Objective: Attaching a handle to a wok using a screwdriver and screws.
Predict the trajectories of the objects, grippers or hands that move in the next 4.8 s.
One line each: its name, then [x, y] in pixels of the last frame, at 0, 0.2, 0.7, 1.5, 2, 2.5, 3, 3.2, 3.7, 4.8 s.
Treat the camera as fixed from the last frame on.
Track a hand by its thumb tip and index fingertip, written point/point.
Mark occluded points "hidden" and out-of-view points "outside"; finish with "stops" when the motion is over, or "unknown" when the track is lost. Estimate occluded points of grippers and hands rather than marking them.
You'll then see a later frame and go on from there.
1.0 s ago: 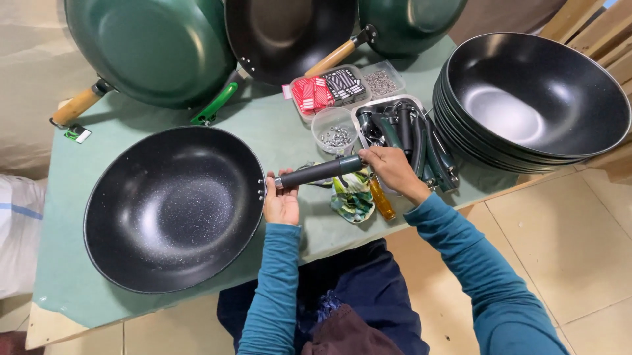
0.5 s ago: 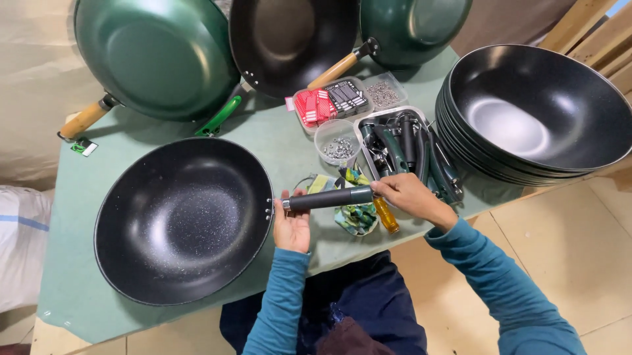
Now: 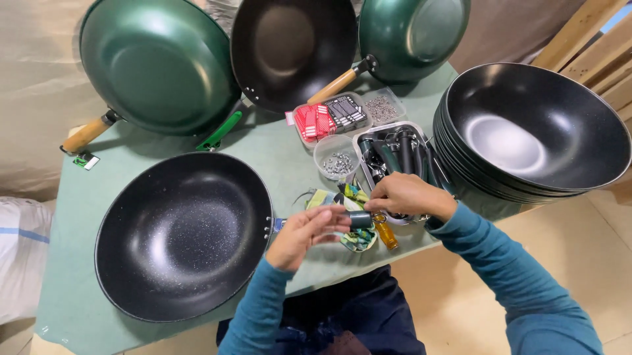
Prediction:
red and white striped tag: hidden hidden hidden [337, 111] [364, 116] [362, 112] [360, 108] [361, 109] [348, 167] [327, 287]
small metal ball chain: hidden hidden hidden hidden hidden hidden hidden [387, 91] [361, 149] [337, 274]
left hand: [329, 212]/[344, 207] [330, 153]/[333, 147] [322, 135]/[322, 124] [329, 121]/[331, 101] [359, 119]/[360, 117] [359, 118]/[358, 111] [357, 112]/[356, 106] [359, 109]/[357, 104] [348, 166]/[347, 158] [323, 281]/[325, 269]
right hand: [366, 205]/[370, 211] [358, 166]/[362, 168] [338, 123]/[342, 124] [344, 113]/[346, 118] [386, 95]/[387, 99] [382, 113]/[380, 115] [385, 95]/[383, 96] [386, 87]/[387, 87] [371, 143]/[368, 143] [338, 276]/[338, 272]

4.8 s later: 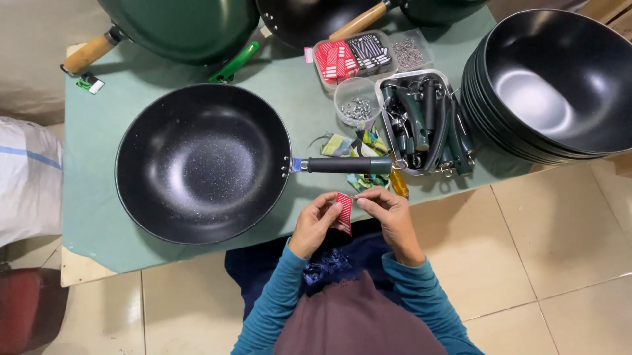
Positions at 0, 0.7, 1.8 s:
left hand: [339, 205]/[341, 195] [345, 209]/[351, 207] [345, 211]/[347, 209]

